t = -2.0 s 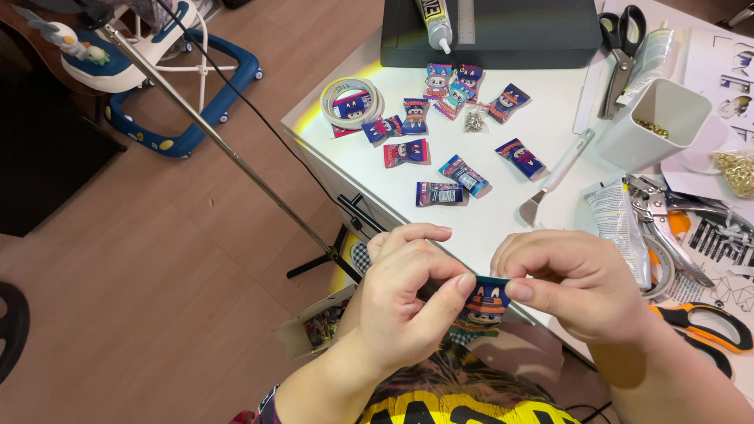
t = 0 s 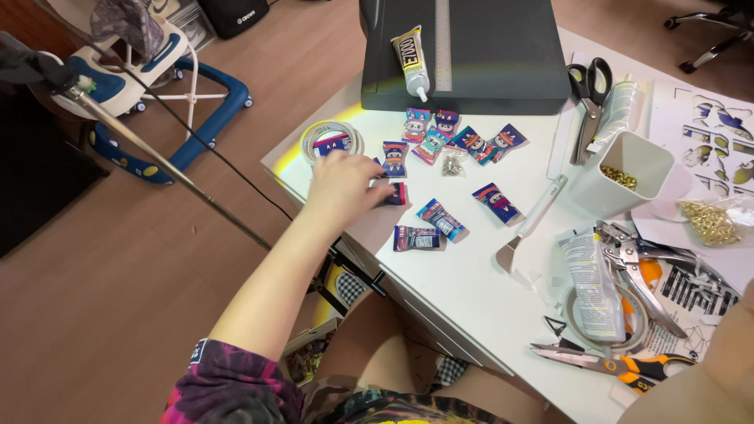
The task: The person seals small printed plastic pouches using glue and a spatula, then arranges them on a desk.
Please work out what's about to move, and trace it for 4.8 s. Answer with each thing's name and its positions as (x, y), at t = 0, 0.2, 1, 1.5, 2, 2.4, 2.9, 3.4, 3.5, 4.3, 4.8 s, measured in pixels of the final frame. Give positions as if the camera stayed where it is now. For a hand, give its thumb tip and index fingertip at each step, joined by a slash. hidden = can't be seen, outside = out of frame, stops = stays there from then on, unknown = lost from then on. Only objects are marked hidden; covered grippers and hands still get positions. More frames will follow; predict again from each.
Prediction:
pink and navy printed pouch: (394, 194) (390, 202) (455, 291) (468, 349) (478, 363) (474, 375) (488, 403) (490, 370) (487, 380) (490, 401) (485, 389)
left hand: (386, 190)/(381, 174) (388, 212)/(387, 191) (466, 294)/(458, 275) (472, 346)/(467, 339) (471, 358)/(468, 354) (484, 359)/(476, 358) (474, 351)/(483, 353) (478, 361)/(479, 353) (478, 370)/(475, 363) (474, 399)/(468, 398) (485, 379)/(474, 367)
right hand: outside outside/(740, 305) (490, 275)/(489, 279) (484, 341)/(482, 338) (497, 358)/(489, 335) (501, 357)/(497, 352) (509, 357)/(512, 368) (492, 357)/(492, 349) (495, 370)/(492, 363) (510, 403)/(504, 382) (489, 360)/(496, 363)

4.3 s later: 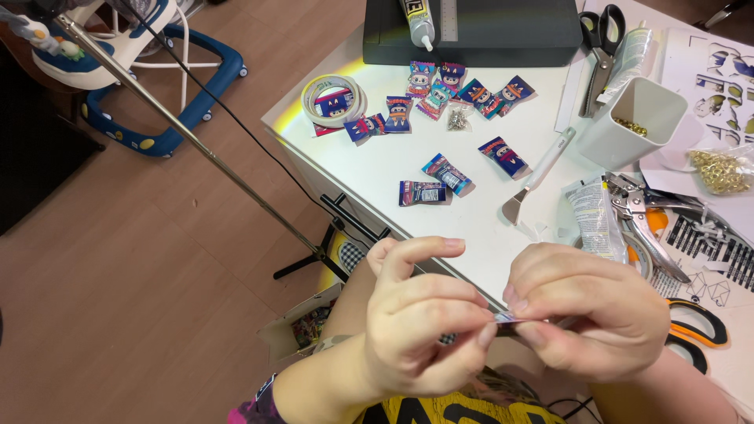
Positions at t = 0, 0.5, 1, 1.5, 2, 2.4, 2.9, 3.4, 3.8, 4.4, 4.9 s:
pink and navy printed pouch: (509, 320) (503, 314) (488, 260) (490, 286) (501, 311) (506, 317) (511, 315) (501, 315) (502, 321) (515, 322) (516, 325)
left hand: (490, 324)/(484, 325) (500, 311)/(488, 302) (464, 284)/(459, 272) (483, 290)/(483, 273) (494, 312)/(484, 305) (488, 311)/(480, 310) (494, 320)/(486, 313) (479, 321)/(473, 317) (480, 316)/(474, 316) (493, 325)/(494, 323) (508, 329)/(502, 320)
right hand: (525, 331)/(519, 312) (504, 292)/(509, 298) (523, 254)/(519, 246) (501, 289)/(510, 287) (510, 314)/(509, 310) (502, 321)/(500, 311) (521, 329)/(524, 315) (522, 322)/(527, 315) (536, 318)/(528, 312) (516, 334)/(513, 313) (526, 330)/(522, 324)

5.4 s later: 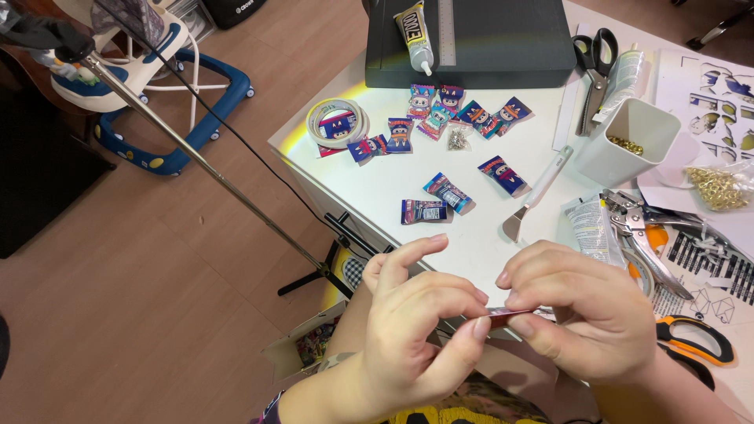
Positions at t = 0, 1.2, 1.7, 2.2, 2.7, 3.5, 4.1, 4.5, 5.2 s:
pink and navy printed pouch: (503, 314) (499, 283) (488, 118) (485, 106) stops
navy pouch with orange character: (399, 135) (399, 135) (399, 135) (399, 135) (396, 132) (469, 215) (488, 295) (506, 336) (505, 351)
left hand: (481, 319)/(476, 318) (478, 284)/(473, 285) (472, 119)/(473, 124) (458, 111)/(465, 93) (401, 137)/(376, 140) (473, 229)/(462, 192) (482, 299)/(479, 290) (495, 332)/(489, 327) (498, 345)/(496, 344)
right hand: (517, 320)/(510, 307) (516, 287)/(521, 285) (715, 220)/(684, 193) (722, 229)/(691, 200) (671, 230)/(651, 206) (493, 218)/(489, 208) (494, 291)/(497, 285) (510, 336)/(503, 330) (522, 349)/(514, 344)

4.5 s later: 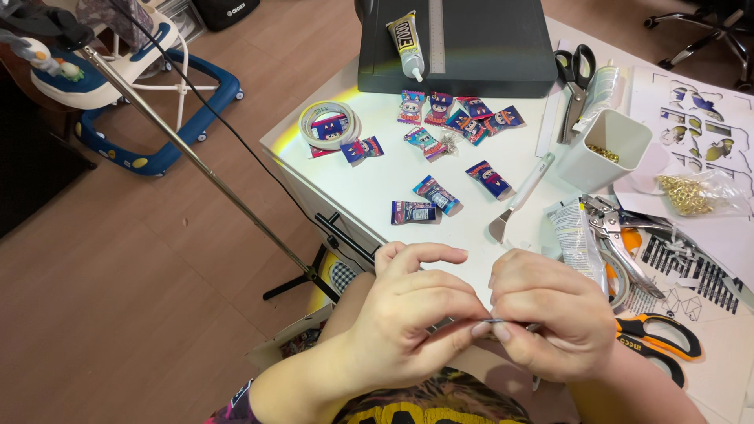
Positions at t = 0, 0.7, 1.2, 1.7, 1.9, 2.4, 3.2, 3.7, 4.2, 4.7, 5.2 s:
navy pouch with orange character: (497, 320) (496, 334) (476, 325) (486, 314) (482, 320) (481, 267) (495, 303) (494, 307) (497, 321) (489, 321) (496, 318)
left hand: (485, 322)/(479, 318) (489, 333)/(486, 333) (489, 338)/(474, 313) (467, 317)/(470, 311) (462, 309)/(463, 313) (454, 284)/(449, 277) (476, 304)/(474, 298) (470, 311)/(464, 311) (477, 321)/(469, 320) (473, 322)/(462, 321) (480, 323)/(474, 316)
right hand: (500, 325)/(492, 320) (511, 337)/(503, 334) (504, 334)/(496, 319) (504, 317)/(508, 304) (499, 316)/(504, 310) (508, 268)/(507, 258) (488, 303)/(488, 298) (488, 313)/(488, 303) (493, 332)/(498, 318) (503, 324)/(499, 318) (495, 325)/(492, 317)

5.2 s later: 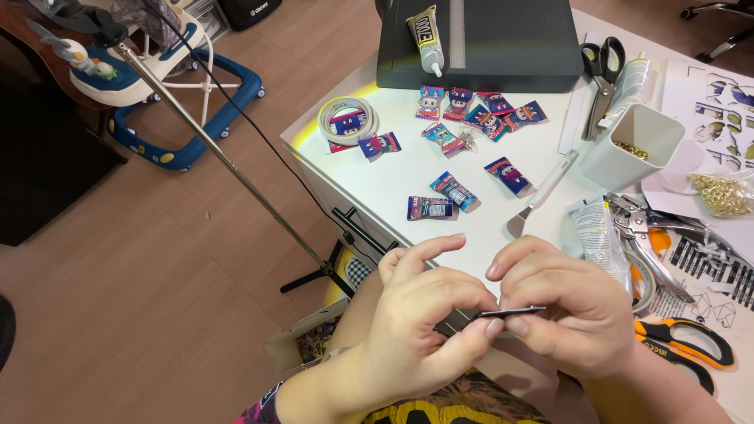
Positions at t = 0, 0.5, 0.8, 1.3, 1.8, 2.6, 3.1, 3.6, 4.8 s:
navy pouch with orange character: (509, 313) (505, 318) (497, 320) (516, 330) (520, 328) (481, 318) (466, 282) (464, 270) (512, 134)
left hand: (493, 319)/(488, 312) (485, 322)/(476, 322) (479, 319)/(467, 320) (500, 328)/(500, 324) (517, 333)/(513, 329) (471, 288)/(470, 289) (450, 255)/(446, 260) (446, 246)/(440, 245) (358, 237)/(357, 241)
right hand: (509, 321)/(505, 313) (513, 327)/(512, 317) (511, 323)/(521, 320) (515, 337)/(513, 323) (532, 334)/(526, 324) (522, 345)/(497, 293) (502, 293)/(517, 238) (481, 246)/(488, 208) (385, 154)/(382, 126)

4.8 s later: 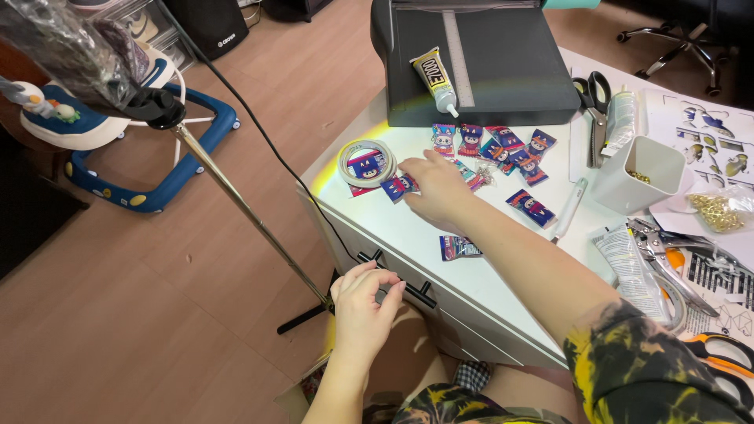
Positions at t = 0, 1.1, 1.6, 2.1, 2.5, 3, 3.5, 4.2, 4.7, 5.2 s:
navy pouch with red-hat character: (401, 186) (532, 351) (596, 420) outside outside outside (565, 371) (544, 354) (532, 348) (568, 396)
left hand: (399, 285)/(397, 289) (516, 351)/(519, 336) (559, 408)/(556, 403) outside outside (573, 422)/(564, 423) (527, 384)/(507, 388) (513, 365)/(508, 360) (501, 350)/(490, 314) (539, 390)/(531, 385)
right hand: (409, 195)/(401, 166) (523, 350)/(522, 334) (571, 408)/(560, 398) outside outside/(584, 423) outside/(576, 416) (579, 359)/(582, 358) (566, 347)/(569, 341) (545, 347)/(549, 348) (552, 394)/(551, 386)

